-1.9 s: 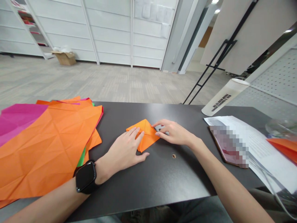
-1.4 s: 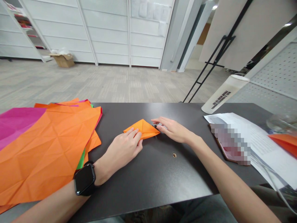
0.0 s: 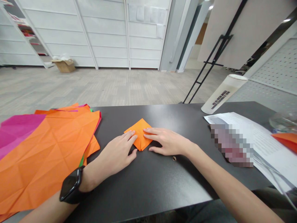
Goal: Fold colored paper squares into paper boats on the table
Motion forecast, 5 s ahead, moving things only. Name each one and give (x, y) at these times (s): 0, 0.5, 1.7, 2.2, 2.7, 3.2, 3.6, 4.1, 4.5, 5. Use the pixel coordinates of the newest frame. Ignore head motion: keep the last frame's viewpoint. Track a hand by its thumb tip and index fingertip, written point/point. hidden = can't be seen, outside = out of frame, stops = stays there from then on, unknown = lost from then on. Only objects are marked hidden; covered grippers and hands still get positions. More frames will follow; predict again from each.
orange origami paper boat: (141, 134) (141, 133) (141, 130) (139, 129) (142, 128) (141, 128) (140, 129) (141, 130) (124, 122) (130, 121)
left hand: (134, 148)/(137, 139) (132, 135)/(135, 131) (144, 154)/(144, 135) (144, 154)/(142, 134) (139, 149)/(136, 133) (133, 143)/(132, 135) (126, 138)/(129, 137) (126, 135)/(134, 125) (133, 125)/(128, 121) (131, 128)/(128, 125)
right hand: (149, 149)/(143, 136) (152, 135)/(144, 123) (148, 143)/(139, 136) (148, 149)/(139, 136) (156, 136)/(155, 138) (157, 130)/(160, 136) (152, 138)/(145, 132) (152, 135)/(144, 129) (135, 126)/(133, 112) (137, 128)/(139, 114)

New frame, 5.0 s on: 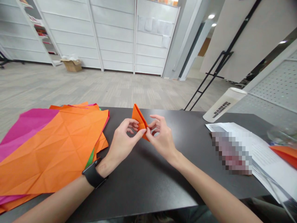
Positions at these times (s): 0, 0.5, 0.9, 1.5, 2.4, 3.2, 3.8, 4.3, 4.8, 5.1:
orange origami paper boat: (141, 123) (143, 127) (142, 133) (142, 137) (142, 134) (142, 133) (143, 139) (144, 136) (142, 131) (141, 130)
left hand: (142, 128)/(139, 126) (138, 129)/(138, 127) (130, 132)/(136, 127) (132, 138)/(142, 137) (141, 152)/(146, 140) (142, 154)/(145, 145) (138, 140)/(139, 135) (140, 136)/(133, 122) (135, 128)/(128, 120) (135, 127)/(128, 119)
right hand: (147, 129)/(149, 117) (150, 131)/(151, 121) (152, 130)/(149, 129) (149, 138)/(139, 132) (148, 150)/(140, 135) (149, 145)/(139, 138) (150, 133)/(147, 132) (148, 128)/(144, 129) (147, 134)/(143, 132) (150, 127)/(144, 130)

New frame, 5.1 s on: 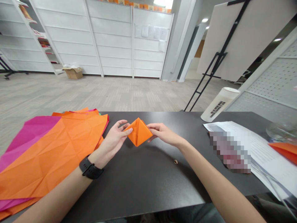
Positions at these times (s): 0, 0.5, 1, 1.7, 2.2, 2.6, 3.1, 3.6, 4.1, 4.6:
orange origami paper boat: (138, 132) (138, 133) (139, 133) (141, 133) (141, 127) (139, 128) (139, 122) (140, 133) (141, 136) (142, 133)
left hand: (132, 130)/(126, 122) (132, 130)/(126, 122) (131, 123)/(132, 123) (132, 126)/(127, 123) (128, 122)/(126, 123) (131, 124)/(128, 120) (128, 123)/(123, 121) (132, 126)/(129, 126) (137, 131)/(135, 129) (134, 130)/(132, 129)
right hand: (146, 129)/(140, 132) (146, 129)/(142, 134) (149, 131)/(144, 132) (150, 125)/(147, 127) (153, 120)/(156, 118) (149, 123)/(150, 122) (151, 121)/(155, 122) (146, 135)/(140, 123) (145, 131)/(143, 127) (146, 127)/(145, 127)

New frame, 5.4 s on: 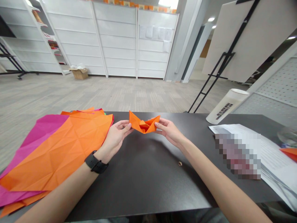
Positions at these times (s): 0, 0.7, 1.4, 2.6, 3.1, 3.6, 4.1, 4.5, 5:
orange origami paper boat: (144, 125) (143, 130) (149, 134) (144, 122) (144, 120) (144, 124) (143, 126) (143, 122) (153, 119)
left hand: (132, 124)/(130, 122) (137, 131)/(136, 127) (141, 133)/(138, 130) (134, 124)/(129, 123) (136, 122)/(132, 122) (139, 125)/(138, 122) (140, 125)/(138, 125) (136, 123)/(134, 125) (139, 130)/(134, 125)
right hand: (155, 123)/(152, 120) (152, 133)/(146, 132) (150, 128)/(148, 130) (155, 122)/(155, 120) (156, 121)/(156, 119) (149, 127)/(148, 124) (147, 129)/(146, 125) (154, 123)/(153, 123) (164, 120)/(164, 116)

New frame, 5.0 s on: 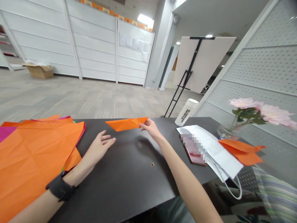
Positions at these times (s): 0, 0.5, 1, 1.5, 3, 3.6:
orange origami paper boat: (129, 125) (154, 124) (152, 123) (154, 122) (158, 123) (158, 123)
orange paper sheet: (32, 158) (32, 158) (32, 158) (32, 158) (23, 171) (130, 198)
left hand: (114, 137)/(109, 131) (118, 145)/(114, 135) (118, 146)/(114, 135) (119, 146)/(114, 136) outside outside/(111, 208)
right hand: (139, 125)/(139, 122) (163, 122)/(164, 120) (160, 125)/(158, 123) (162, 126)/(160, 118) (139, 133)/(132, 133) (139, 133)/(132, 131)

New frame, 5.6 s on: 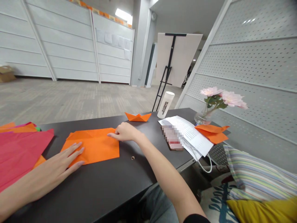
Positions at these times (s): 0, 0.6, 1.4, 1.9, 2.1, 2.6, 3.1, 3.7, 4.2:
orange paper sheet: (93, 146) (95, 158) (101, 152) (94, 139) (90, 138) (92, 147) (91, 138) stops
left hand: (76, 163)/(87, 154) (80, 162)/(85, 153) (79, 169)/(85, 161) (75, 143)/(70, 152) (76, 146)/(75, 143) (69, 157)/(79, 152) (73, 150)/(71, 136) (82, 160)/(92, 148) (77, 162)/(85, 153)
right hand: (108, 137)/(117, 141) (110, 142)/(97, 144) (120, 136)/(111, 142) unknown

